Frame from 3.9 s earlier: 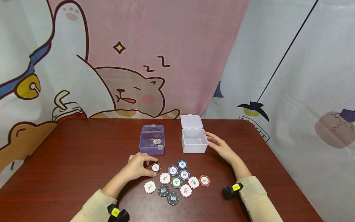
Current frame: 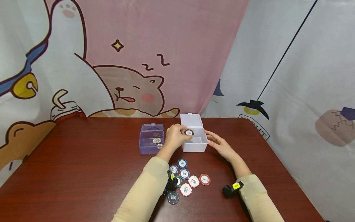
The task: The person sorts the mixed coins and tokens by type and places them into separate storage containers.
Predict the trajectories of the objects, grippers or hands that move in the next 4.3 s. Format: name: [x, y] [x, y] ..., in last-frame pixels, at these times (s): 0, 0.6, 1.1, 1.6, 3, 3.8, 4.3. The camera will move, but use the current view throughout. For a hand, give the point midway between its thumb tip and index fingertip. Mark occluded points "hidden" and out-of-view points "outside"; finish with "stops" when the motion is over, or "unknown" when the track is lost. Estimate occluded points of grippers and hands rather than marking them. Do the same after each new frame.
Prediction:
brown poker chip: [189, 133] [189, 133] [191, 142] stops
left hand: [194, 134] [194, 134] [194, 132] [194, 134] [188, 161] [188, 165] [188, 166]

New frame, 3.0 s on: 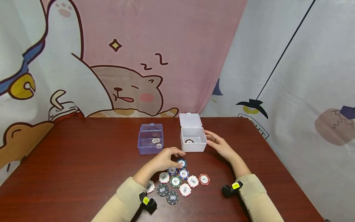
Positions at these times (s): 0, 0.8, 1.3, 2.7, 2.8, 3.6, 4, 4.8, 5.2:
blue 50 poker chip with teal ring: [181, 163] [181, 163] [181, 164] [187, 146] [187, 144] [189, 133] [188, 133] [187, 138] [186, 140]
left hand: [187, 161] [187, 165] [188, 166] [192, 147] [193, 145] [194, 134] stops

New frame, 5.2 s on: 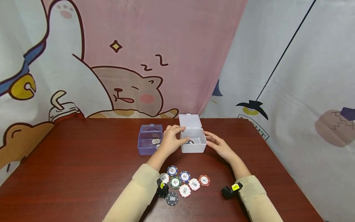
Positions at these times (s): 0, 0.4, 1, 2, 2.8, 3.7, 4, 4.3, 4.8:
left hand: [192, 134] [191, 140] [190, 152] [181, 167] [178, 171] stops

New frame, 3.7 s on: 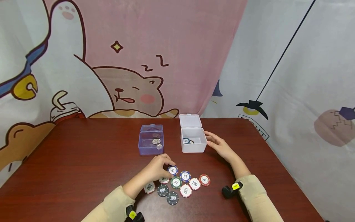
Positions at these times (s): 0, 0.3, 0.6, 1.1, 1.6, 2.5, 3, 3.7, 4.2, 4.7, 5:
blue 10 poker chip: [172, 170] [173, 171] [173, 172] [172, 171] [172, 173] [181, 161] [184, 148] [187, 135] [188, 134] [188, 135] [187, 137]
left hand: [178, 171] [178, 173] [177, 173] [177, 173] [177, 175] [187, 162] [190, 149] [192, 136] stops

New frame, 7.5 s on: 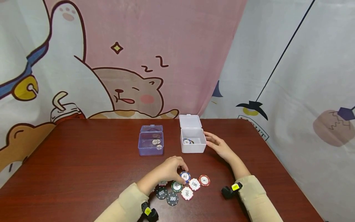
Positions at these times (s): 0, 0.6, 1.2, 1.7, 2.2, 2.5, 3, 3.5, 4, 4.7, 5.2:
blue 10 poker chip: [185, 177] [185, 177] [185, 174] [186, 167] [189, 156] [188, 146] [188, 135] [187, 134] [187, 137] [187, 141] [187, 141]
left hand: [191, 179] [190, 179] [190, 176] [191, 169] [194, 157] [194, 147] [194, 137] [193, 135] [193, 135] [196, 135] [205, 153]

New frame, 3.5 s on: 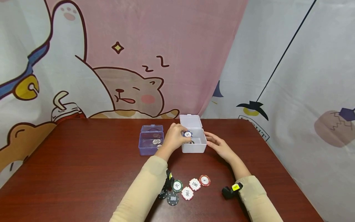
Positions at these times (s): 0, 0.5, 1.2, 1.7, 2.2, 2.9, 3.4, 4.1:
left hand: [193, 136] [194, 135] [196, 135] [206, 153] [211, 169] [212, 181] [211, 182] [211, 184]

